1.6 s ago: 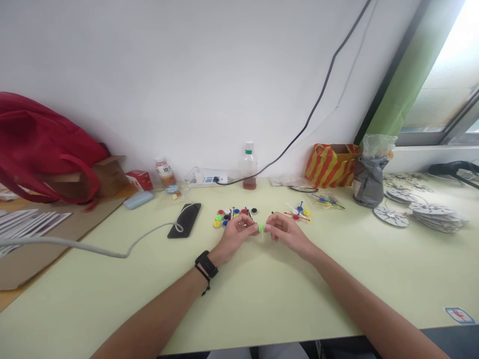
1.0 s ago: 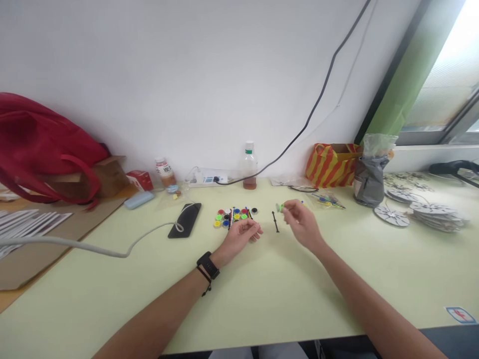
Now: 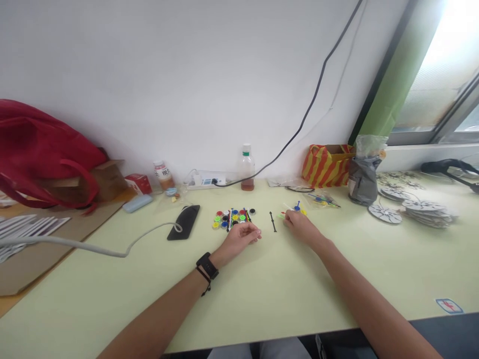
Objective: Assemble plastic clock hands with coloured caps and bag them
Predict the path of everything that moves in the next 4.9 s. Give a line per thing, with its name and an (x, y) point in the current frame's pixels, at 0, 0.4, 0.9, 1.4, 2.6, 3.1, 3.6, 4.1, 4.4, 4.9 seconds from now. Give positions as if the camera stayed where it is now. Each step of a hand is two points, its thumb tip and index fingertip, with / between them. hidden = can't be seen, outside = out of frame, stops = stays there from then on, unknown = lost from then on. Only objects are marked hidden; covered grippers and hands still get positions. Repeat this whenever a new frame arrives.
black clock hand: (272, 221) (272, 221) (266, 234) (261, 226) (264, 217) (270, 231) (265, 228) (273, 226) (263, 226) (261, 228)
black round cap: (252, 210) (252, 210) (252, 210) (252, 210) (252, 210) (262, 233) (254, 227) (251, 222) (253, 224) (258, 228)
left hand: (263, 232)/(258, 238) (263, 233)/(259, 238) (262, 238)/(262, 234) (258, 229)/(260, 231) (248, 226)/(249, 219) (264, 245)/(264, 231) (258, 231)/(258, 225) (256, 229)/(254, 220) (258, 235)/(258, 222) (261, 232)/(262, 225)
right hand: (287, 221)/(288, 224) (283, 220)/(275, 219) (269, 235)/(265, 236) (269, 225)/(267, 227) (269, 229)/(267, 230) (272, 227)/(288, 234) (268, 226)/(269, 235) (270, 221)/(273, 226) (267, 227)/(267, 228) (262, 228)/(263, 230)

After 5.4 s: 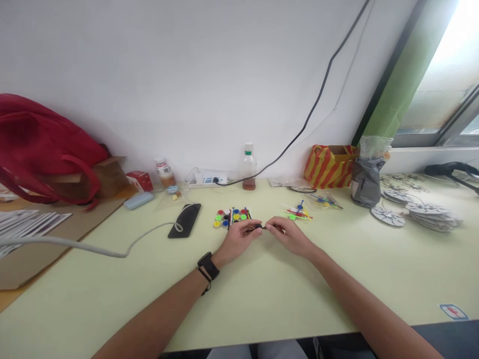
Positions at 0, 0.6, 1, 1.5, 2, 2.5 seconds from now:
right hand: (267, 226)/(266, 233) (265, 226)/(265, 232) (265, 225)/(265, 228) (266, 224)/(267, 226) (273, 222)/(267, 214) (266, 224)/(266, 228)

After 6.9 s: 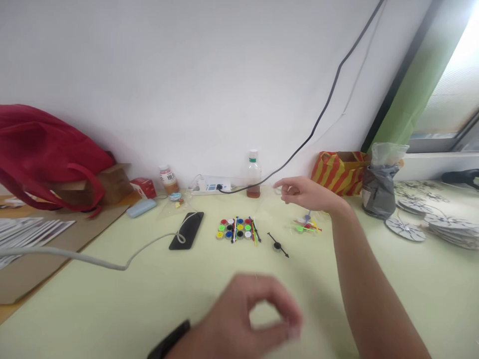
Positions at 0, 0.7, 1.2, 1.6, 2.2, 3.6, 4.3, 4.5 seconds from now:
clear plastic bag: (288, 206) (298, 229) (290, 231) (277, 228) (282, 227) (281, 214) (275, 214) (271, 209)
left hand: (302, 317)/(302, 304) (265, 198)/(252, 189) (258, 194)/(246, 186) (260, 199)/(249, 189) (257, 192)/(237, 191) (254, 196)/(237, 187) (247, 211)/(244, 206) (246, 212)/(245, 208)
right hand: (285, 199)/(276, 192) (272, 201)/(265, 206) (267, 201)/(267, 209) (265, 202)/(273, 210) (260, 198)/(260, 203) (271, 181)/(278, 196) (278, 200)/(264, 197) (281, 202)/(261, 198)

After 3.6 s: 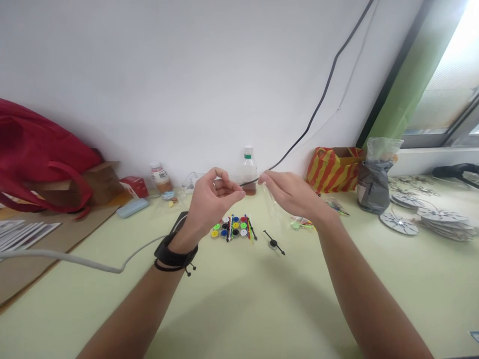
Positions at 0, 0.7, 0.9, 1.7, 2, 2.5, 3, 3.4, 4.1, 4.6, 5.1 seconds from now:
clear plastic bag: (275, 211) (270, 211) (266, 206) (259, 194) (254, 198) (253, 199) (255, 196) (254, 196) (255, 201) (254, 201) (252, 199)
left hand: (247, 194)/(230, 184) (242, 209)/(238, 204) (241, 210)/(239, 206) (249, 199)/(253, 197) (247, 193)/(250, 200) (251, 192)/(250, 183) (250, 204)/(248, 199) (244, 192)/(245, 193) (246, 197)/(255, 193) (241, 191)/(251, 190) (235, 187)/(246, 190)
right hand: (266, 178)/(273, 193) (273, 197)/(259, 194) (276, 199)/(256, 195) (274, 196)/(270, 187) (260, 196)/(254, 198) (256, 195)/(258, 195) (265, 192)/(267, 189) (268, 189)/(264, 185) (277, 211)/(257, 202) (275, 202)/(257, 192) (273, 199)/(260, 197)

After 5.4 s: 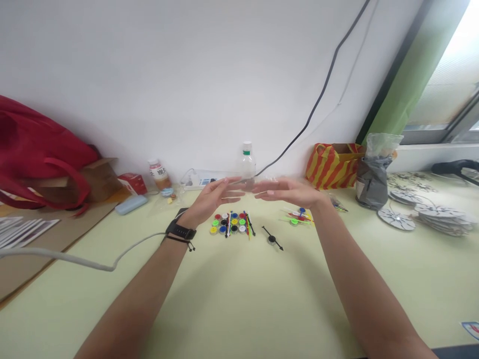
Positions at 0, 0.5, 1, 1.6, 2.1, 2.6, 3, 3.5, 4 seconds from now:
black clock hand: (272, 238) (272, 238) (272, 238) (272, 238) (272, 196) (253, 197) hidden hidden hidden
black round cap: (272, 239) (272, 239) (272, 239) (272, 239) (272, 196) (253, 197) hidden hidden hidden
clear plastic bag: (249, 193) (245, 192) (247, 197) (243, 199) (241, 203) (241, 208) (240, 213) stops
white clock hand with cap: hidden hidden hidden hidden (292, 212) (292, 212) (292, 212) (293, 199) (269, 186)
left hand: (231, 179)/(243, 178) (230, 176)/(238, 171) (256, 217)/(255, 181) (244, 211)/(233, 187) (243, 208)/(239, 191) (246, 212)/(255, 197) (246, 212)/(255, 205) (245, 211)/(255, 203) (242, 216)/(256, 199)
right hand: (269, 194)/(255, 188) (274, 196)/(251, 181) (258, 179)/(239, 193) (263, 232)/(268, 230) (282, 192)/(279, 192) (262, 191)/(263, 192) (286, 207)/(287, 205) (292, 196)/(288, 194) (271, 170)/(272, 173)

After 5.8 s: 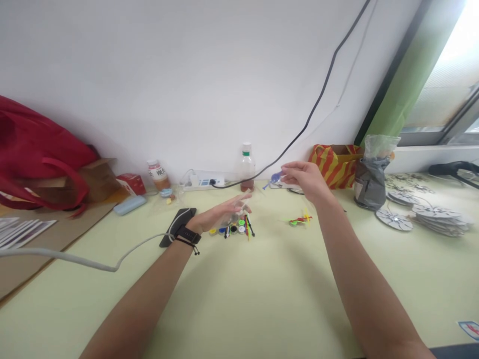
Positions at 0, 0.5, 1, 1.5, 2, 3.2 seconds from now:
green clock hand with cap: (293, 222) (293, 222) (293, 222) (293, 222) (294, 216) (274, 159)
black clock hand: hidden hidden hidden (245, 204) (245, 206) (256, 216)
black round cap: hidden hidden hidden (245, 205) (245, 208) (256, 218)
clear plastic bag: (240, 210) (239, 210) (245, 207) (249, 195) (251, 202) (257, 213)
blue clock hand with cap: (275, 177) (244, 203) (246, 211) (251, 208) (255, 215) (262, 222)
red clock hand with cap: (301, 219) (301, 219) (301, 219) (301, 219) (300, 218) (275, 168)
left hand: (243, 209)/(254, 196) (241, 208)/(254, 192) (243, 200)/(259, 207) (251, 212)/(250, 200) (257, 220)/(256, 207) (270, 229)/(266, 211)
right hand: (282, 171)/(281, 171) (250, 182)/(246, 193) (266, 193)/(261, 185) (298, 224)/(293, 217) (299, 217)/(293, 214) (280, 159)/(280, 163)

